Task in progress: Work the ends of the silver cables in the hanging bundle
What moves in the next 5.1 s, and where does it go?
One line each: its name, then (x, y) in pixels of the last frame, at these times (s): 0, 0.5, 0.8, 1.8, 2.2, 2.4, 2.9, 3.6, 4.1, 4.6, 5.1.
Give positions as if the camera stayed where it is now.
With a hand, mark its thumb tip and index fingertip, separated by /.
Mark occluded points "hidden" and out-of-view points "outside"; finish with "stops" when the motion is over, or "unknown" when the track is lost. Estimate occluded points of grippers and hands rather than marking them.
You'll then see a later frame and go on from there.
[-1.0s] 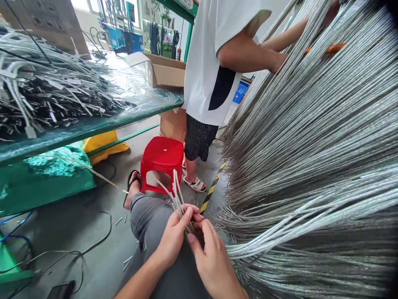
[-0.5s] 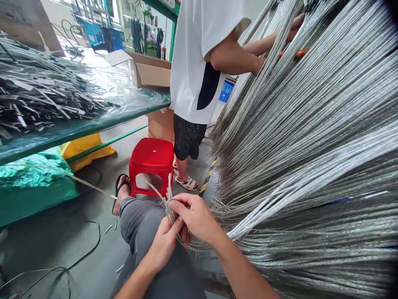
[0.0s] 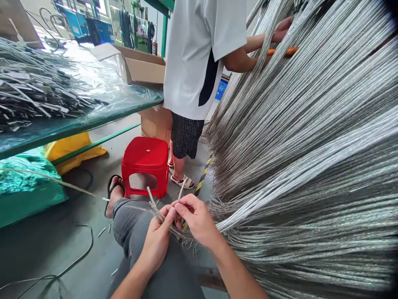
bunch of silver cables: (174, 228) (175, 236) (173, 235) (174, 232) (172, 231) (174, 231) (174, 231) (175, 233) (174, 231) (176, 231) (177, 226)
left hand: (177, 209)/(182, 213) (182, 211)/(183, 212) (181, 210)/(179, 220) (183, 211)/(184, 213) (182, 210)/(181, 212) (182, 210)/(183, 212) (181, 209)/(182, 211) (184, 213)/(185, 215) (184, 211)/(185, 217) (182, 210)/(184, 224) (184, 203)/(183, 219)
right hand: (175, 205)/(174, 210) (184, 198)/(182, 200) (183, 205)/(183, 208) (185, 202)/(184, 205) (181, 215)/(177, 214) (182, 211)/(180, 212) (186, 201)/(184, 206) (184, 200)/(186, 213) (183, 204)/(182, 207) (181, 204)/(180, 209) (184, 191)/(182, 199)

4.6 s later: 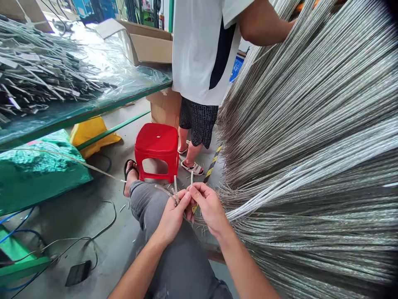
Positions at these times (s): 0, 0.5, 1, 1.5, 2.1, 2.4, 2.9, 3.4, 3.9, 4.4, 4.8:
bunch of silver cables: (185, 211) (186, 207) (185, 204) (186, 207) (185, 213) (184, 207) (185, 199) (184, 199) (186, 201) (184, 205) (186, 206)
left hand: (192, 192)/(193, 205) (193, 186)/(192, 201) (192, 184)/(192, 199) (192, 186)/(193, 201) (185, 189)/(190, 198) (179, 185)/(186, 189) (188, 189)/(194, 186) (185, 187)/(189, 186) (196, 194)/(198, 195) (189, 189)/(190, 187) (193, 191)/(193, 192)
right hand: (190, 187)/(189, 191) (193, 174)/(191, 182) (192, 168)/(191, 174) (194, 165)/(194, 169) (213, 165)/(216, 162) (192, 199)/(188, 196) (189, 195)/(185, 202) (207, 183)/(204, 177) (187, 184)/(183, 184) (193, 189)/(193, 185) (198, 188)/(195, 183)

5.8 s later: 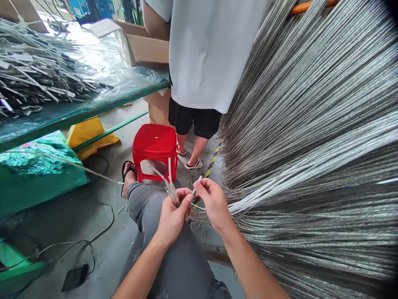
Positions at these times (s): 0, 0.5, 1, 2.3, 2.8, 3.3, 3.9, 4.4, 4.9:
bunch of silver cables: (184, 209) (184, 210) (184, 210) (185, 212) (183, 211) (184, 207) (185, 201) stops
left hand: (194, 195)/(193, 197) (193, 193)/(193, 194) (193, 194)/(193, 196) (197, 196)/(199, 199) (187, 193)/(189, 196) (197, 195)/(197, 203) (194, 188)/(192, 201) stops
right hand: (194, 183)/(195, 189) (195, 181)/(198, 187) (193, 186)/(197, 192) (193, 183)/(193, 188) (195, 193)/(195, 195) (194, 186)/(194, 194) (194, 176)/(193, 182) (194, 167)/(193, 174) (194, 164)/(193, 169)

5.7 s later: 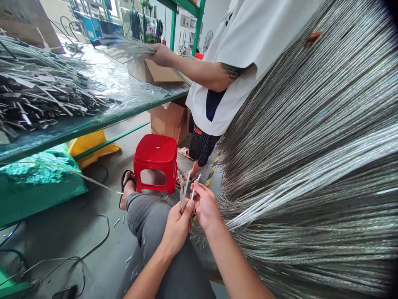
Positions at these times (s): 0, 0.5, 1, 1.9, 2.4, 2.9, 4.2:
bunch of silver cables: (187, 214) (188, 215) (188, 229) (182, 220) (180, 220) (187, 207) (186, 218)
left hand: (195, 200)/(193, 214) (194, 201)/(192, 214) (188, 209)/(193, 221) (180, 202)/(180, 188) (182, 202)/(181, 188) (190, 197)/(196, 194) (198, 205)/(197, 210)
right hand: (194, 180)/(194, 185) (194, 178)/(195, 183) (213, 170)/(213, 182) (197, 208)/(191, 201) (192, 213)/(189, 226) (193, 214)/(187, 218) (200, 205)/(197, 199)

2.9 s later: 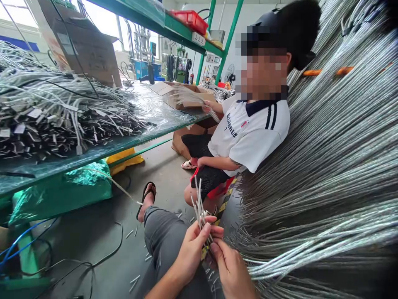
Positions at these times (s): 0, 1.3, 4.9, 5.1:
bunch of silver cables: (205, 233) (205, 246) stops
left hand: (210, 222)/(216, 220) (218, 233)/(216, 239) (209, 224)/(208, 235) (211, 226)/(209, 234)
right hand: (212, 243)/(204, 246) (221, 234)/(216, 225) (255, 216)/(252, 199) (219, 219)/(219, 206)

